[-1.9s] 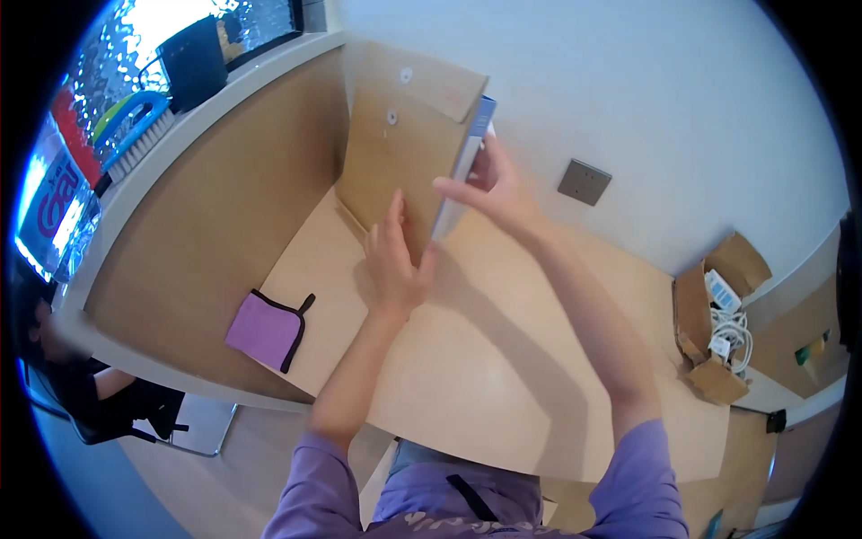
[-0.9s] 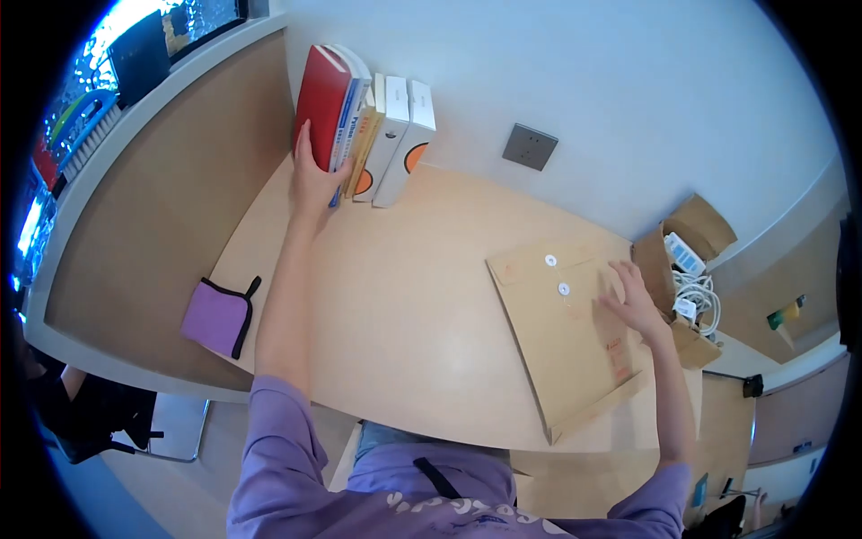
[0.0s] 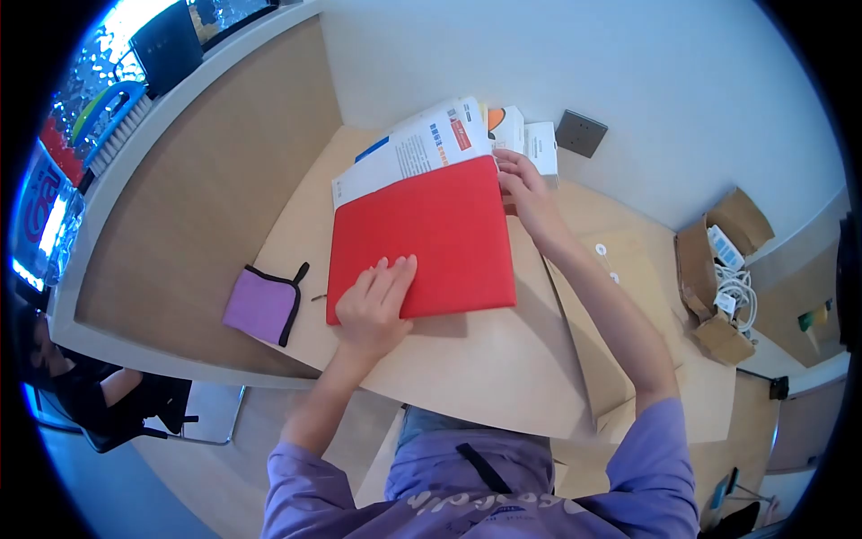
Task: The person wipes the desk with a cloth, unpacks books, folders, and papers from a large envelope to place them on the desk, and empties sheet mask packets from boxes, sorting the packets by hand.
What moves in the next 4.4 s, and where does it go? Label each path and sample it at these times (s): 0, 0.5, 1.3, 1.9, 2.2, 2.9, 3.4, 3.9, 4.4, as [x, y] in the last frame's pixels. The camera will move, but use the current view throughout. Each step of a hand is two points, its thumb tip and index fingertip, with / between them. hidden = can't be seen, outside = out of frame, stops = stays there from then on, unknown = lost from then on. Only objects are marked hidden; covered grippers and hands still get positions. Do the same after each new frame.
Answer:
red notebook: [424, 243] [453, 319] [606, 408] stops
white booklet with red corner label: [418, 164] [420, 218] [601, 309] stops
blue and white Python book: [397, 137] [397, 137] [435, 177] [433, 164] [546, 258] [543, 348] stops
cream book with red print: [417, 140] [417, 140] [417, 140] [417, 140] [417, 140] [504, 216] [495, 237] [510, 229] [512, 237]
thin yellow book: [479, 124] [479, 124] [479, 124] [479, 124] [479, 124] [536, 196] [547, 212] [564, 218] [564, 218]
white box with orange fruit picture: [505, 131] [505, 131] [505, 131] [511, 133] [504, 131] [561, 187] [592, 230] [606, 250] [606, 250]
white box with printed text: [540, 151] [540, 151] [540, 151] [540, 151] [540, 151] [568, 160] [591, 198] stops
left hand: [395, 301]/[412, 260] [453, 369]/[474, 352] [466, 219]/[474, 160] [431, 194]/[428, 164] [532, 316]/[545, 309] [478, 225]/[468, 179] [476, 234]/[460, 193] [502, 259]/[496, 203] [495, 251]/[498, 213]
right hand: [494, 171]/[495, 152] [506, 236]/[500, 230] [620, 258]/[620, 244] [474, 190]/[470, 158] [461, 182]/[462, 143] [553, 252]/[538, 224] [586, 292]/[583, 267] [613, 182]/[614, 175] [633, 225]/[631, 216]

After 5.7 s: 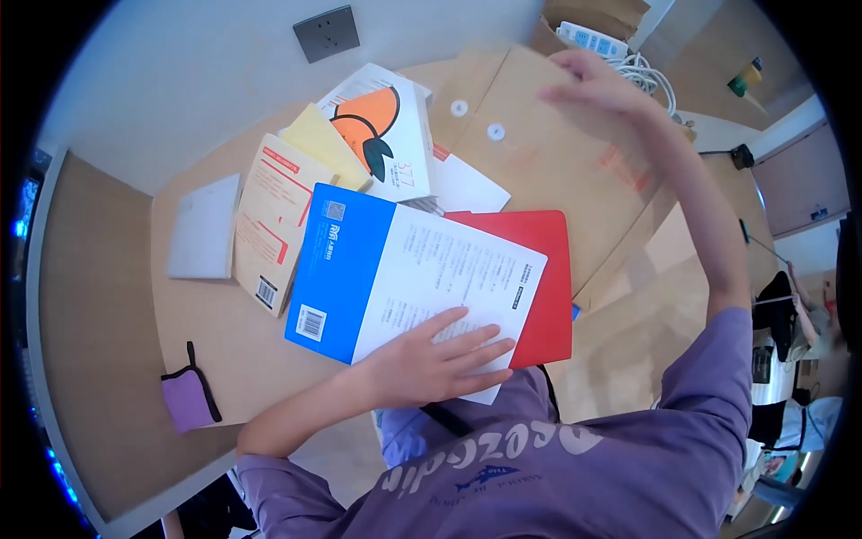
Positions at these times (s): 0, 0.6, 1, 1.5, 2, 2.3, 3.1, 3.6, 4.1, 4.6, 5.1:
brown paper document envelope: [566, 162] outside outside [240, 17] [247, 20] [293, 22] [336, 24] [372, 16] outside outside outside
translucent white notebook: [203, 229] [203, 229] [203, 229] [203, 229] [203, 229] [220, 240] [255, 211] [241, 222] stops
left hand: [460, 371]/[506, 373] [348, 105]/[318, 73] [247, 95]/[245, 74] [230, 119]/[236, 85] [214, 110]/[190, 89] [180, 206]/[172, 211] [230, 128]/[227, 134] [344, 145]/[278, 47] [323, 118]/[342, 46] [313, 114]/[338, 47] [308, 120]/[317, 78]

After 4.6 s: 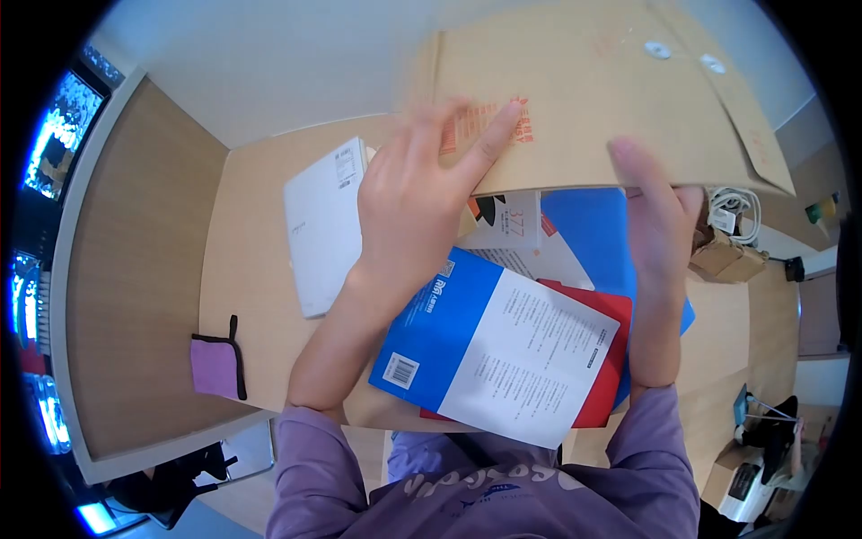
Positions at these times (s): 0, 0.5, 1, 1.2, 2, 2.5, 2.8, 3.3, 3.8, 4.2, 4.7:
brown paper document envelope: [593, 101] [580, 90] [231, 46] [157, 73] [165, 154] [154, 166] stops
blue plastic folder: [599, 249] [599, 249] [599, 249] [599, 249] [599, 249] [599, 249] [599, 249] [599, 249] [599, 249] [619, 265] [627, 267]
left hand: [456, 164]/[513, 110] [445, 164]/[471, 124] [221, 96]/[233, 96] [175, 141]/[178, 143] [167, 201]/[160, 207] [151, 221]/[158, 213] [143, 221]/[139, 209] [156, 199]/[126, 225] [140, 204]/[133, 202] [118, 217]/[123, 202] [124, 204]/[126, 189]
right hand: [625, 149]/[623, 130] [584, 142]/[619, 66] [576, 143]/[636, 67] [574, 141]/[634, 69] [561, 141]/[596, 67] [560, 140]/[593, 67] [553, 146]/[581, 72] [553, 146]/[581, 71] [584, 147]/[614, 79] [625, 243]/[644, 221] [625, 243]/[644, 228]

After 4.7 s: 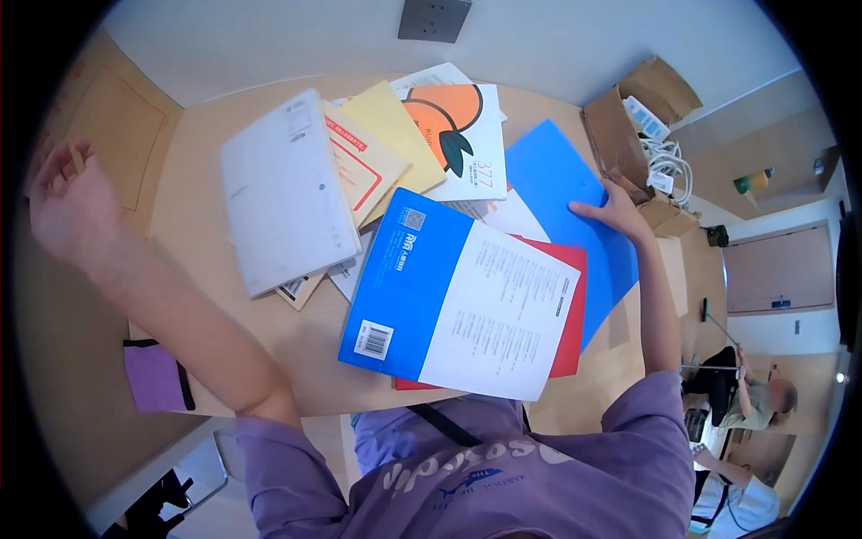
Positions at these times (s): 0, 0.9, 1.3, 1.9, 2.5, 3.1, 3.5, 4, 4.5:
blue plastic folder: [576, 222] [723, 121] [634, 39] outside outside outside outside outside [563, 6]
left hand: [50, 169]/[54, 151] [120, 53]/[132, 20] [444, 31]/outside outside [388, 16]/outside [371, 31]/outside outside [352, 22]/outside [543, 188]/[506, 2]
right hand: [574, 200]/[587, 189] [757, 202]/[769, 191] [690, 133]/[669, 103] [594, 72]/[561, 40] [560, 63]/[532, 41] [568, 62]/[538, 40] [563, 62]/[554, 39] [553, 71]/[567, 53] [523, 94]/[564, 59]

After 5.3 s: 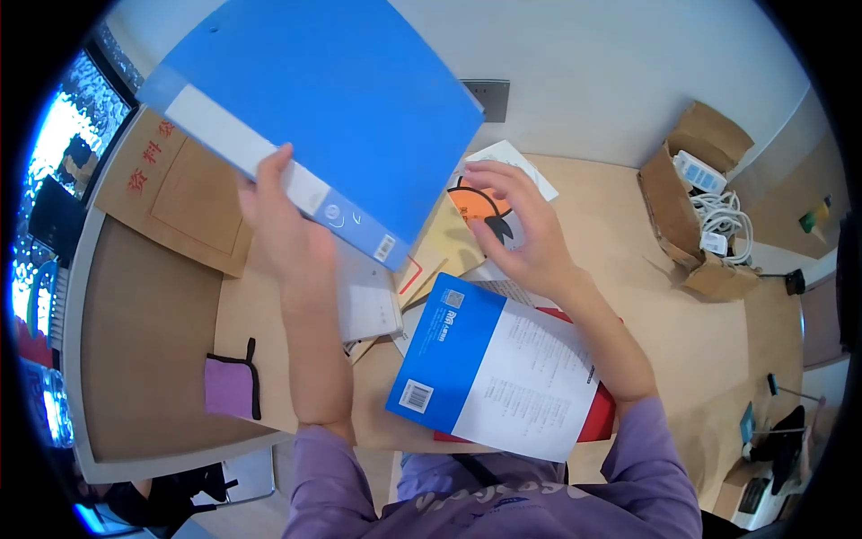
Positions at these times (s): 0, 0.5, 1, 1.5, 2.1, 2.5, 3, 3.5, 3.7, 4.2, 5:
blue plastic folder: [323, 115] [195, 164] [204, 174] [197, 173] [192, 176] [189, 174] [193, 174] [221, 180] stops
blue and white Python book: [493, 367] [493, 367] [493, 367] [493, 367] [493, 367] [493, 367] [493, 367] [494, 367] [492, 377] [498, 395] [523, 258]
left hand: [284, 147]/[261, 139] [204, 194]/[183, 200] [213, 200]/[189, 215] [205, 233]/[168, 228] [214, 243]/[172, 254] [205, 240]/[162, 246] [184, 222]/[145, 261] [412, 257]/[425, 196] [467, 350]/[501, 280] [464, 348]/[508, 270] [509, 294]/[565, 284]
right hand: [479, 224]/[469, 180] [461, 253]/[453, 230] [460, 251]/[453, 234] [460, 251]/[453, 234] [461, 251]/[454, 233] [462, 252]/[453, 234] [462, 251]/[454, 232] [494, 313]/[498, 285] [491, 338]/[490, 298] [484, 347]/[462, 312] [560, 195]/[566, 174]

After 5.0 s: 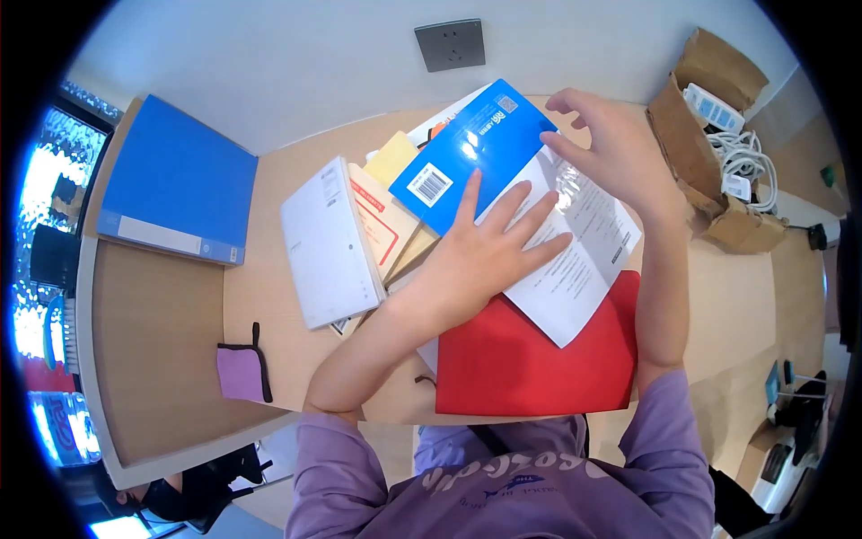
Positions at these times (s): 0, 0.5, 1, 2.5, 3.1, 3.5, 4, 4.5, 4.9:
red notebook: [536, 357] [536, 357] [536, 357] [536, 357] [536, 357] [536, 357] [536, 357] [527, 338] [526, 357]
blue and white Python book: [519, 209] [537, 197] [200, 125] [198, 176] [204, 161] [194, 173] stops
left hand: [502, 251]/[565, 236] [489, 190]/[528, 169] [182, 155]/[176, 156] [223, 193]/[184, 217] [202, 208]/[204, 206] [192, 221]/[173, 225] [228, 221]/[213, 211] [189, 208]/[177, 210] [163, 197]/[151, 196]
right hand: [549, 134]/[556, 110] [638, 59]/[636, 52] [586, 64]/[589, 54] [538, 100]/[536, 82] [529, 104]/[529, 86] [529, 107]/[527, 88] [506, 256]/[514, 231] [500, 329]/[491, 267] [493, 348]/[484, 288]

